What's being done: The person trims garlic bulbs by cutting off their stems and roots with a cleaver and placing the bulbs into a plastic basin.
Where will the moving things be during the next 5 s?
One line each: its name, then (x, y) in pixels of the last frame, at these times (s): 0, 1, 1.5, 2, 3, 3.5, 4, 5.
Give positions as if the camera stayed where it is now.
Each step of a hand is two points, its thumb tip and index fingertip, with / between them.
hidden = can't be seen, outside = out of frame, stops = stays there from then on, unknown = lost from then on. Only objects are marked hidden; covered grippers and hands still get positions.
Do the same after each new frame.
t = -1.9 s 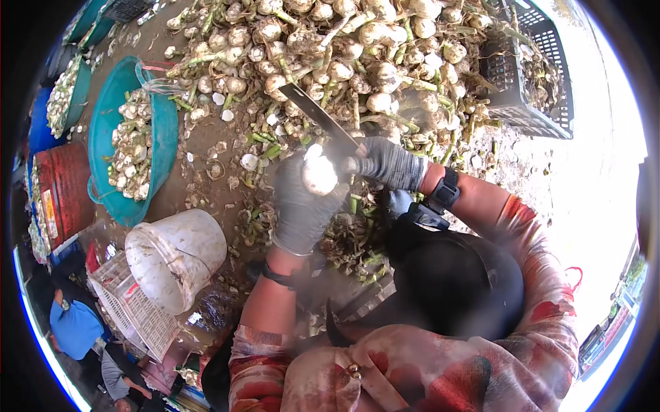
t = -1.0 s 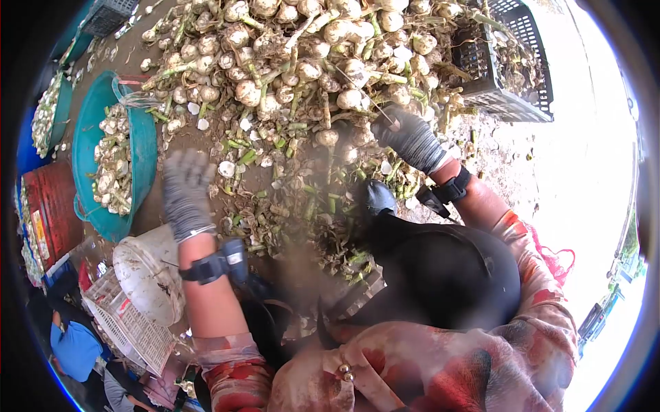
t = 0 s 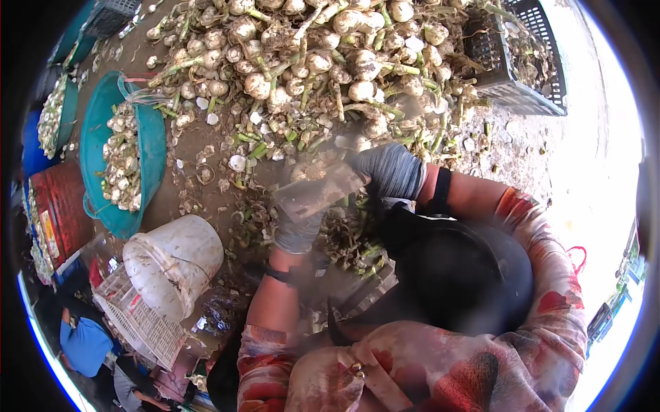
cleaver: (318, 192) (326, 135) (291, 180) (355, 105) (291, 115) (295, 157) (305, 180) (307, 207)
garlic bulb: (309, 171) (305, 189) (309, 192) hidden hidden hidden hidden hidden
garlic bulb: (257, 87) (257, 87) (257, 87) (257, 87) (303, 168) (287, 140) (292, 158) (290, 189)
left hand: (325, 189)/(315, 171) (330, 204)/(314, 174) (314, 170)/(312, 159) (172, 100)/(173, 101) (325, 173)/(298, 139) (308, 169)/(295, 145) (309, 177)/(286, 154) (296, 213)/(305, 188)
right hand: (364, 174)/(356, 164) (357, 160)/(354, 142) (336, 193)/(328, 160) (377, 134)/(381, 131) (314, 167)/(326, 153) (348, 161)/(350, 146) (358, 161)/(351, 149) (349, 171)/(338, 162)

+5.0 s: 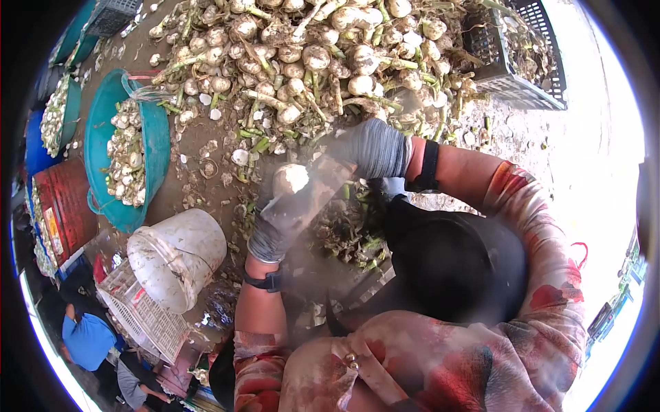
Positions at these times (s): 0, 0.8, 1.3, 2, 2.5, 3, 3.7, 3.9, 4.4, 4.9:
cleaver: (307, 198) (344, 120) (295, 111) (300, 172) (349, 116) (351, 93) (339, 121) (313, 152) (305, 179) (312, 115)
garlic bulb: (289, 113) (288, 114) (303, 161) (300, 142) (288, 171) hidden hidden hidden hidden hidden
garlic bulb: (265, 91) (265, 91) (265, 91) (265, 91) (265, 91) (264, 87) (283, 153) (286, 156) (294, 162) (320, 157)
left hand: (297, 204)/(305, 179) (275, 103)/(272, 106) (299, 170)/(292, 155) (312, 172)/(296, 146) (311, 165)/(263, 143) (272, 87)/(265, 89) (287, 159)/(280, 141) (298, 153)/(292, 135) (310, 172)/(294, 150) (329, 165)/(302, 130)
right hand: (348, 163)/(337, 154) (378, 133)/(379, 118) (328, 154)/(340, 137) (362, 163)/(353, 145) (373, 135)/(378, 124) (372, 119)/(381, 110) (370, 140)/(373, 128) (359, 154)/(358, 142) (357, 173)/(351, 164) (335, 158)/(339, 152)

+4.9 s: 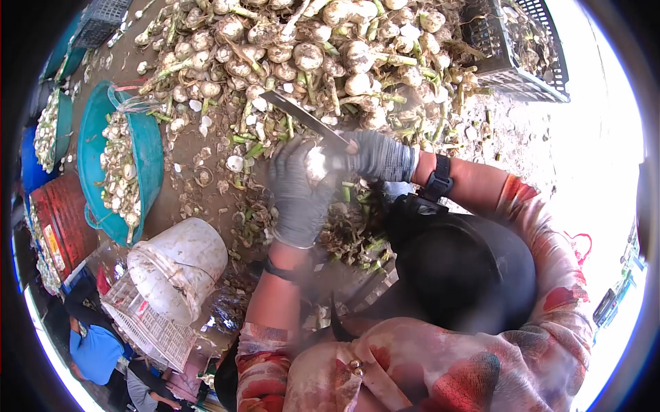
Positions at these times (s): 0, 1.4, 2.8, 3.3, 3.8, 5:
cleaver: (306, 119) (337, 102) (294, 132) (297, 129) (290, 163) (357, 128)
garlic bulb: (285, 95) (285, 95) (282, 166) (258, 168) hidden hidden
left hand: (328, 173)/(297, 137) (296, 111)/(271, 107) (299, 165)/(274, 144) (262, 159)/(256, 155) (281, 165)/(280, 158) (143, 124)/(142, 124)
right hand: (334, 166)/(338, 157) (366, 128)/(367, 119) (339, 142)/(342, 129) (325, 159)/(336, 153) (340, 161)/(341, 147) (377, 142)/(383, 137)

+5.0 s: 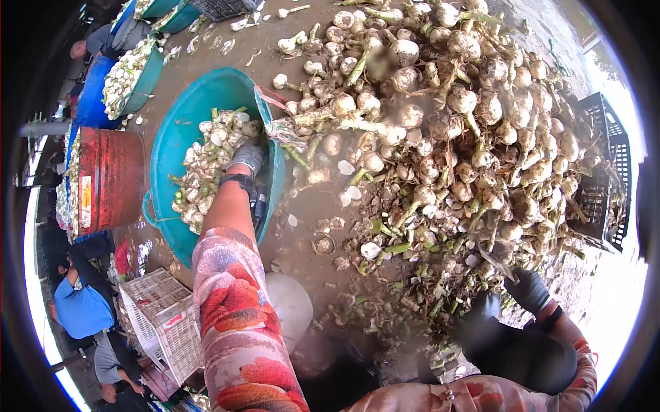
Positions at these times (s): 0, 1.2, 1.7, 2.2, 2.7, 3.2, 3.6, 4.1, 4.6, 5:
cleaver: (495, 264) (475, 298) (442, 289) (428, 288) (463, 285) (483, 272) (492, 272) (525, 254) (524, 229) (506, 286)
garlic bulb: (251, 130) (417, 349) (412, 322) (408, 304) (411, 334) (384, 333) hidden hidden hidden hidden
garlic bulb: hidden hidden (526, 348) (526, 348) (526, 348) (526, 348) (468, 281) (388, 371) hidden hidden
garlic bulb: hidden hidden hidden hidden hidden hidden hidden (497, 277) (497, 277) (494, 263)
left hand: (261, 147)/(257, 144) (428, 334)/(421, 322) (423, 285)/(411, 279) (403, 289)/(404, 287) (415, 320)/(416, 313) (368, 328)/(385, 310) (467, 285)/(447, 265) (269, 308)/(253, 290) (430, 351)/(417, 325) (503, 288)/(500, 270)
right hand: (508, 282)/(510, 278) (492, 324)/(492, 306) (464, 304)/(463, 293) (456, 299)/(452, 295) (477, 310)/(477, 301) (492, 292)/(493, 286) (505, 293)/(506, 284) (525, 281)/(527, 274) (530, 257)/(536, 247) (516, 308)/(517, 294)

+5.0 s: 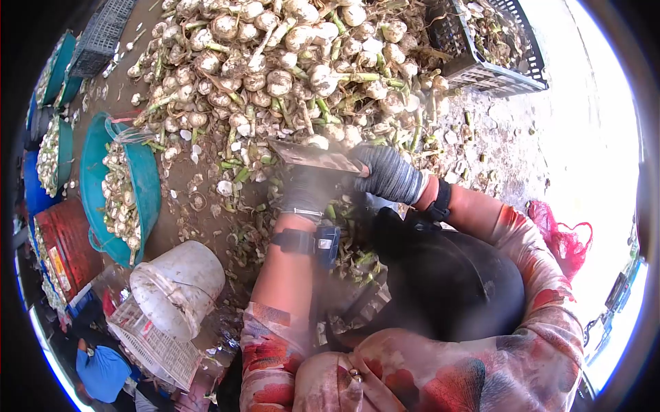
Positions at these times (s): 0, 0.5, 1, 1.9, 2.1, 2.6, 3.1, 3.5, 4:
cleaver: (316, 158) (290, 208) (321, 153) (358, 128) (350, 145) (293, 211) (314, 211) (290, 142) (281, 124)
garlic bulb: (316, 144) (286, 182) (267, 201) hidden hidden hidden hidden hidden hidden
garlic bulb: hidden (324, 146) (324, 146) (328, 143) (325, 145) (285, 186) (294, 196) (297, 191) (300, 194)
left hand: (341, 164)/(337, 149) (292, 206)/(292, 190) (291, 202)/(268, 181) (327, 155)/(314, 131) (327, 159)/(316, 139) (300, 203)/(273, 173) (309, 207)/(299, 191) (319, 202)/(289, 171) (277, 172)/(301, 170)
right hand: (346, 177)/(351, 162) (345, 197)/(336, 185) (347, 175)/(354, 163) (377, 159)/(385, 149) (375, 166)/(382, 157) (343, 198)/(334, 185) (356, 198)/(341, 181) (320, 187)/(332, 178) (304, 187)/(298, 171)

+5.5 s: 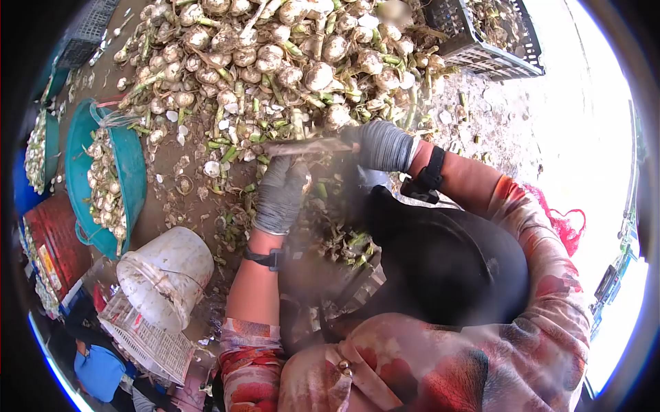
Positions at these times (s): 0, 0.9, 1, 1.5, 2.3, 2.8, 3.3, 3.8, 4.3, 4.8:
cleaver: (307, 147) (277, 183) (282, 184) (293, 189) (357, 131) (324, 134) (279, 98) (277, 142) (295, 145) (273, 203)
garlic bulb: (301, 177) (278, 154) (280, 157) (279, 163) hidden hidden hidden hidden hidden hidden
garlic bulb: (336, 116) (336, 116) (336, 116) (336, 116) (312, 107) (304, 173) (269, 152) (264, 160) (277, 179) (271, 164)
left hand: (307, 171)/(302, 158) (296, 176)/(289, 157) (296, 181)/(288, 161) (305, 184)/(282, 157) (329, 119)/(321, 110) (313, 174)/(306, 158) (276, 155)/(256, 134) (282, 161)/(272, 137) (307, 198)/(288, 171) (299, 178)/(254, 146)
right hand: (350, 155)/(350, 146) (337, 165)/(327, 152) (339, 168)/(328, 158) (344, 162)/(335, 152) (383, 148)/(387, 138) (354, 154)/(358, 143) (301, 146)/(304, 143) (326, 151)/(326, 135) (346, 142)/(340, 134) (330, 179)/(317, 169)

